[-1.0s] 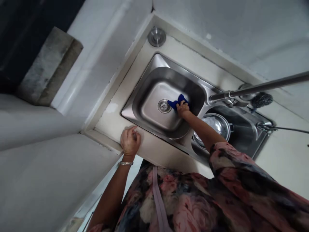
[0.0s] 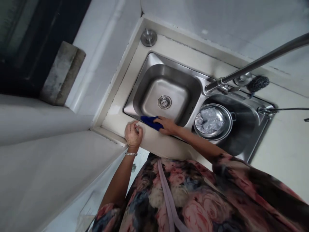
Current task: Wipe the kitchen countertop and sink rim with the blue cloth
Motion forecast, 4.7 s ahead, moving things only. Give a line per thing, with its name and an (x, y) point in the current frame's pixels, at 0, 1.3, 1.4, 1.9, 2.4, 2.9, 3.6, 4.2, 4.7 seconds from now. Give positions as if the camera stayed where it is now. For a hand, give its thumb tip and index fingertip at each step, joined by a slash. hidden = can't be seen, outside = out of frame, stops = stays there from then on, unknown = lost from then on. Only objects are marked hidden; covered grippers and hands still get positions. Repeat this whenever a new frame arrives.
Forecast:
blue cloth: (153, 122) (172, 128) (180, 130) (238, 155) (202, 138) (216, 147) (238, 146) (287, 113) (278, 94)
left hand: (138, 126)/(138, 122) (134, 122)/(134, 117) (134, 122)/(135, 118) (134, 122)/(136, 117) (135, 122)/(136, 117) (171, 130)/(173, 128) (176, 129)/(176, 126) (172, 129)/(171, 127) (171, 127)/(170, 126)
right hand: (160, 130)/(153, 123) (171, 137)/(171, 126) (179, 140)/(179, 130) (231, 164)/(235, 153) (203, 146)/(203, 137) (212, 159)/(218, 147) (234, 151)/(239, 148) (285, 116)/(289, 114) (273, 100)/(282, 92)

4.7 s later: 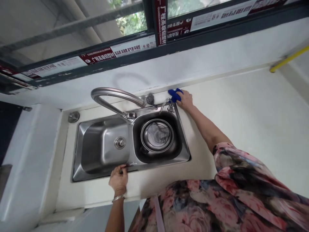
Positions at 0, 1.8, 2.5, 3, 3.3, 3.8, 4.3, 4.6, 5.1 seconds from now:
blue cloth: (175, 95) (182, 122) (178, 143) (177, 155) (184, 153) (193, 156) (194, 150) (195, 147) (190, 130)
left hand: (122, 168)/(125, 167) (115, 184)/(119, 180) stops
right hand: (176, 100)/(176, 93) (182, 125)/(183, 118) (178, 149)/(176, 142) (176, 156)/(177, 153) (191, 150)/(186, 145) (208, 152)/(200, 147) unknown

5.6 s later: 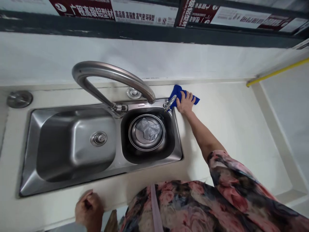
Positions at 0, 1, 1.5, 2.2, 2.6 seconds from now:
blue cloth: (181, 96) (186, 143) (216, 146) (186, 104) (174, 118)
right hand: (177, 98)/(181, 92) (185, 147)/(185, 137) (216, 150)/(219, 143) (183, 105)/(189, 100) (168, 125)/(169, 115)

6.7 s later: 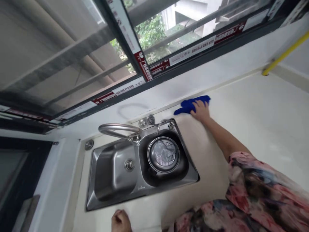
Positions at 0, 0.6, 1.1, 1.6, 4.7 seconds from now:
blue cloth: (193, 105) (219, 133) (212, 174) (177, 194) (113, 138)
left hand: (119, 211)/(120, 213) (121, 216)/(124, 213) (123, 214)/(125, 211) (124, 213)/(126, 210) (111, 133)/(112, 133)
right hand: (191, 110)/(192, 103) (215, 141)/(218, 128) (214, 189)/(206, 174) (186, 204)/(175, 190) (184, 187)/(183, 184)

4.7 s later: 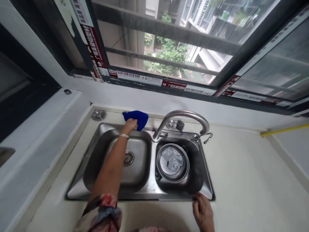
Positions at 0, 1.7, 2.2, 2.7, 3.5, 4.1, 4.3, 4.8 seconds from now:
blue cloth: (137, 119) (169, 116) (136, 118) (118, 115) (152, 118) (155, 123) (160, 120) (157, 120)
left hand: (139, 114)/(137, 114) (168, 122)/(167, 120) (135, 118)/(132, 114) (118, 115)/(113, 112) (149, 123)/(149, 116) (155, 125)/(155, 120) (158, 122)/(156, 117) unknown

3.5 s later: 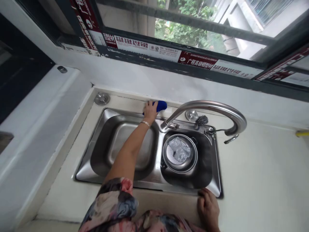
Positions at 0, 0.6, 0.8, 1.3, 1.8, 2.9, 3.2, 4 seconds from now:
blue cloth: (160, 106) (163, 112) (169, 110) (166, 109) (164, 109) (134, 101) (158, 107) (129, 110)
left hand: (156, 111)/(157, 103) (163, 115)/(163, 109) (167, 112)/(165, 105) unknown

